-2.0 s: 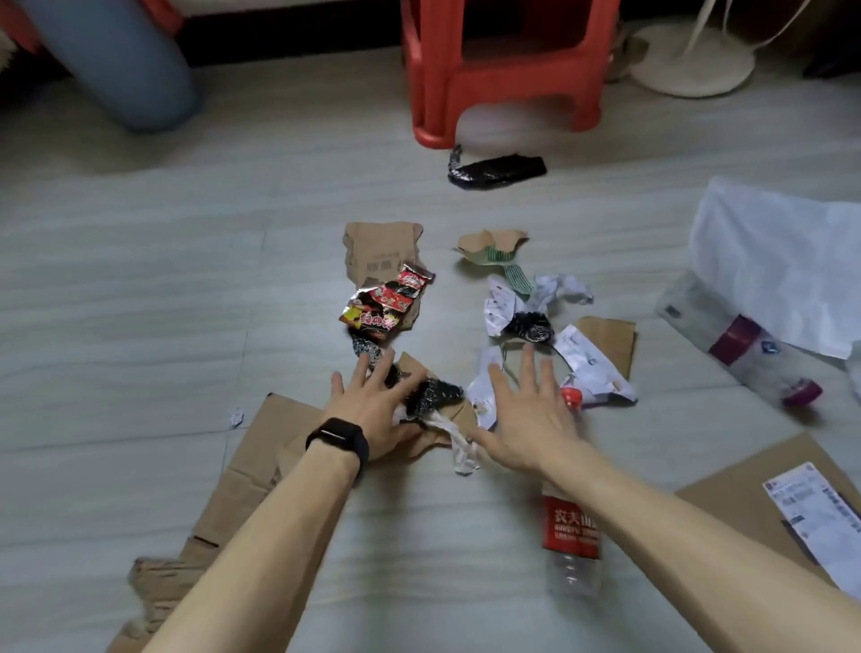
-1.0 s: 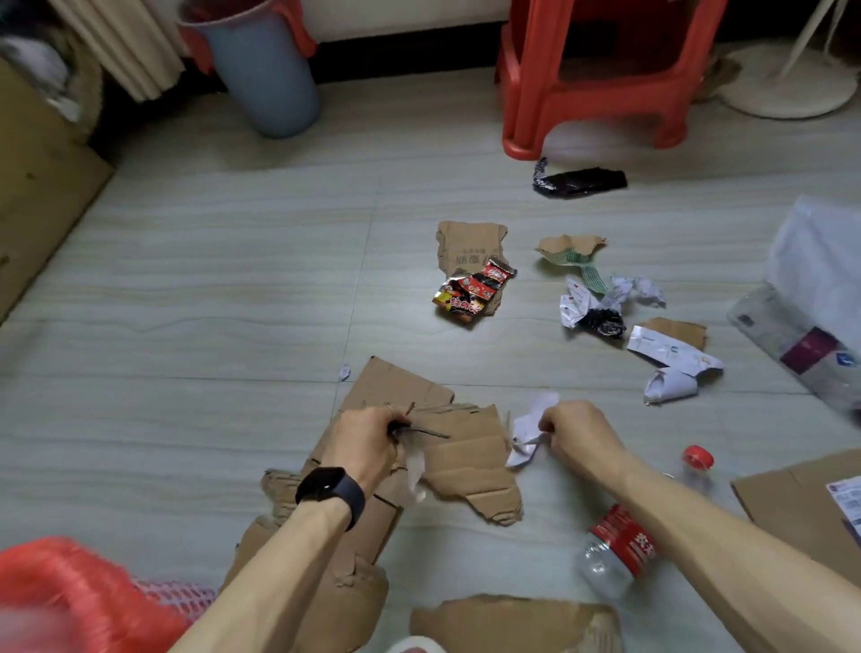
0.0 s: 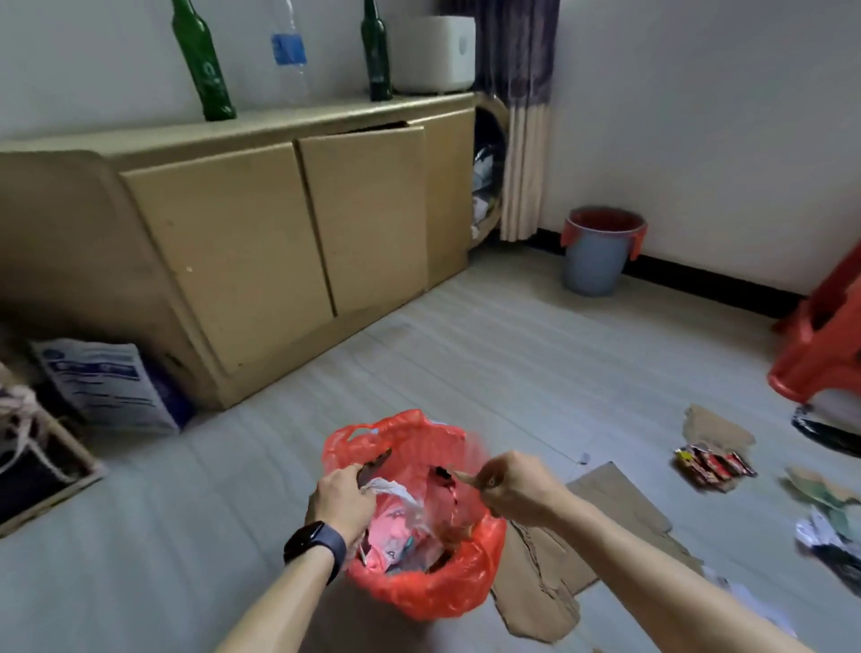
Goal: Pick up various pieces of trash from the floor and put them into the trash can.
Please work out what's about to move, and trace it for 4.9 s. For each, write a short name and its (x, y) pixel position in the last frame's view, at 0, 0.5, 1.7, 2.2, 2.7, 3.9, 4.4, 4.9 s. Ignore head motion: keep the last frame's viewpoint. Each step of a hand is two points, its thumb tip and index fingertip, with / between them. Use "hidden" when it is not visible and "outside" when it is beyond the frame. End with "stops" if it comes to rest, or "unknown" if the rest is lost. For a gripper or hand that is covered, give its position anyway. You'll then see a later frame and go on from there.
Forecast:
black patterned wrapper with tape: (375, 474) (401, 540) hidden hidden hidden hidden hidden hidden
torn white paper scrap: (753, 603) hidden (741, 590) (733, 587) (753, 586) hidden hidden hidden
tiny white paper bit: (584, 458) (584, 458) (584, 458) (584, 468) (578, 488) hidden hidden hidden
left hand: (373, 487)/(370, 479) (429, 480)/(432, 456) (587, 466)/(579, 450) (586, 464)/(579, 468) (596, 483)/(590, 485) (440, 492)/(441, 461) (735, 542)/(742, 512) (731, 571)/(736, 556)
right hand: (490, 491)/(475, 494) (566, 493)/(560, 479) (747, 601)/(796, 619) (756, 607)/(764, 609) (764, 591)/(773, 604) (591, 482)/(588, 449) outside outside

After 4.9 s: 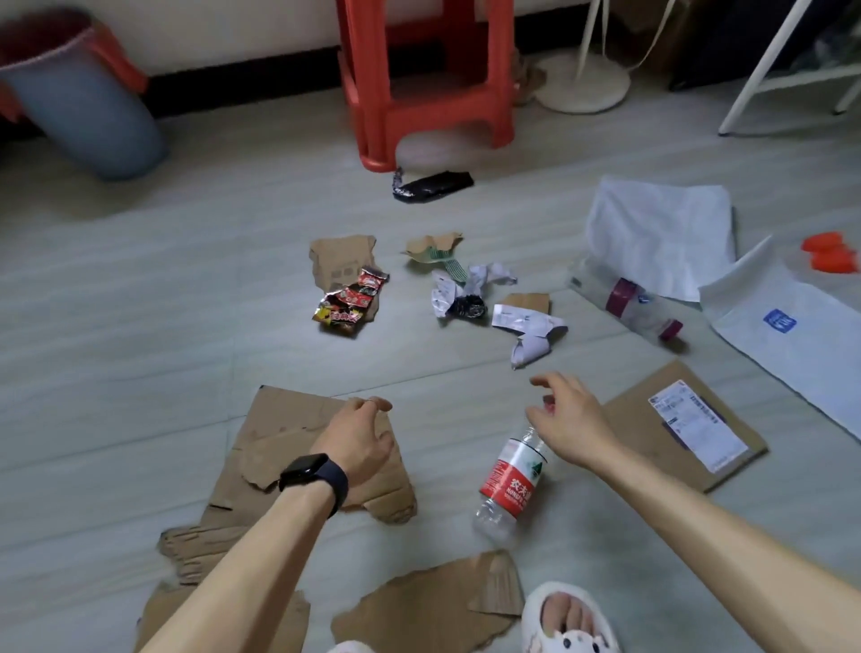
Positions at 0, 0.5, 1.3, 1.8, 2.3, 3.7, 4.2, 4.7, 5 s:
red snack wrapper: (350, 302) (350, 302) (285, 417) outside outside hidden hidden hidden hidden
white shipping label scraps: (529, 324) (518, 339) (407, 419) outside outside hidden hidden hidden hidden
green striped tape with paper: (449, 265) (449, 265) (449, 265) (449, 265) (449, 265) (449, 265) (449, 265) (450, 286) (430, 321)
crumpled white and black scraps: (475, 294) (475, 294) (475, 294) (475, 294) (475, 294) (475, 294) (474, 303) (476, 303) (461, 326)
left hand: (386, 432)/(388, 404) (369, 338)/(358, 304) (254, 451)/(263, 436) outside outside (435, 370)/(441, 358) (438, 307)/(449, 262) (446, 297)/(447, 289) (421, 322)/(425, 321)
right hand: (531, 412)/(532, 385) (510, 381)/(511, 359) (415, 437)/(418, 430) outside outside (527, 384)/(523, 368) (467, 312)/(472, 277) (469, 312)/(470, 291) (477, 320)/(462, 313)

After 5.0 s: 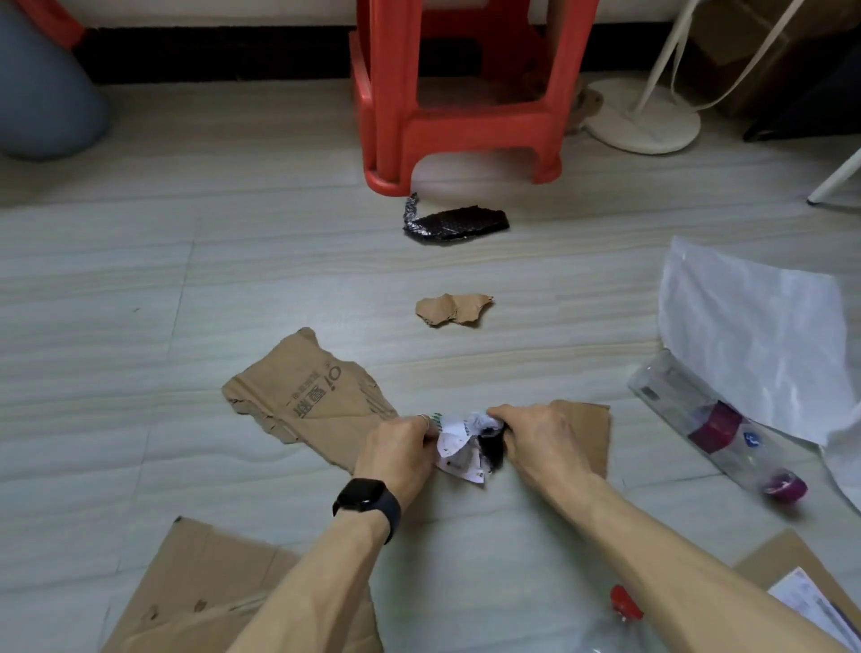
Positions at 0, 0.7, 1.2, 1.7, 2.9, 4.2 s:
crumpled white and black scraps: (486, 438) (444, 621) hidden hidden hidden hidden
black and silver foil wrapper: (457, 224) (457, 224) (457, 224) (457, 224) (457, 224) (472, 241)
right hand: (511, 434)/(488, 415) outside unknown

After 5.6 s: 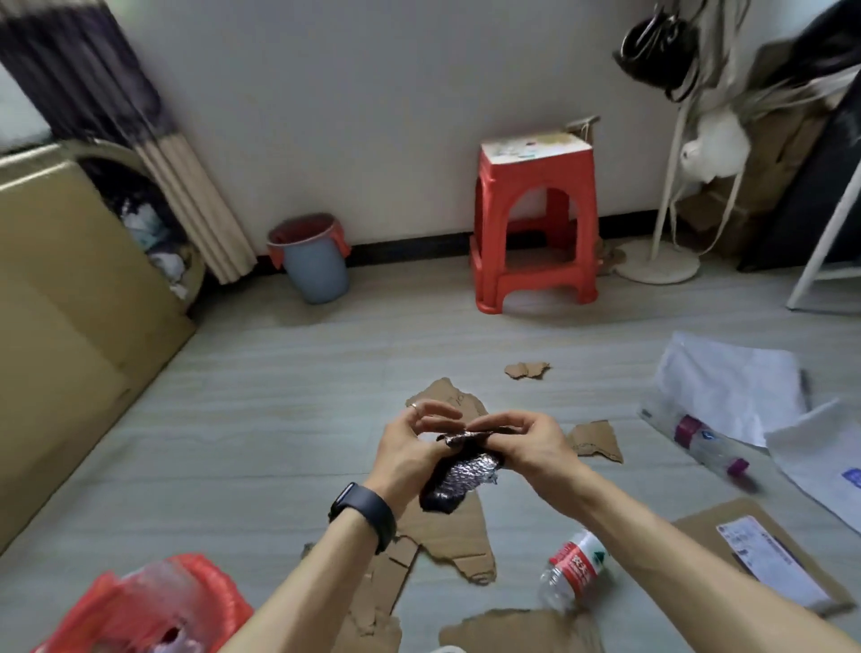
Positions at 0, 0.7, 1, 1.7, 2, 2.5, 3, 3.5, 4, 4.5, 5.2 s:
black and silver foil wrapper: (460, 471) (168, 606) outside outside outside hidden hidden hidden hidden hidden hidden
white mailer bag with blue logo: (827, 460) (827, 460) (827, 460) (827, 460) (827, 460) (827, 460) (827, 460) (827, 460) (827, 460) outside (640, 423)
left hand: (462, 449)/(457, 422) (139, 620)/(147, 593) outside outside/(170, 641) outside/(266, 610) (601, 526)/(609, 464) outside outside outside outside (618, 363)/(638, 350)
right hand: (478, 445)/(469, 436) (267, 600)/(269, 588) outside/(213, 641) outside outside (832, 623)/(808, 541) outside outside outside outside outside

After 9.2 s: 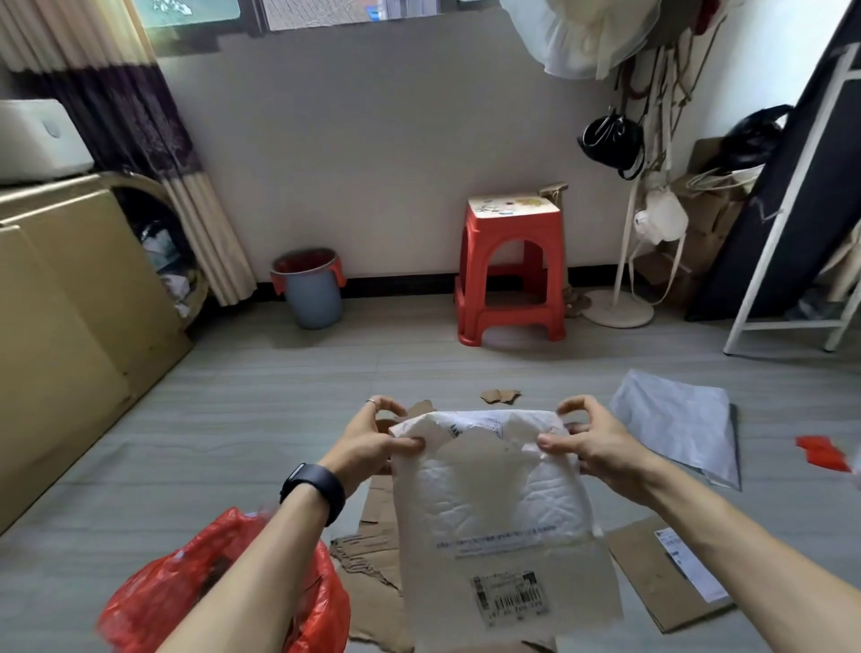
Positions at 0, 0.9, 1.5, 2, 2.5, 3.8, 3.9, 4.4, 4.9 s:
white mailer bag with blue logo: (498, 522) (471, 534) (456, 482) (441, 453) (438, 465) (449, 446) (442, 449) (424, 436) (408, 434)
left hand: (426, 451)/(407, 424) (390, 450)/(406, 441) (390, 450)/(395, 424) (370, 450)/(372, 434) (368, 411)/(368, 428) (382, 420)/(387, 431) (377, 436)/(382, 431) (360, 426)/(356, 408) (350, 439)/(341, 430)
right hand: (538, 444)/(549, 417) (536, 452)/(517, 452) (505, 439)/(503, 412) (496, 424)/(491, 411) (494, 426)/(487, 417) (501, 430)/(486, 412) (499, 438)/(480, 416) (481, 408)/(472, 443) (452, 424)/(454, 420)

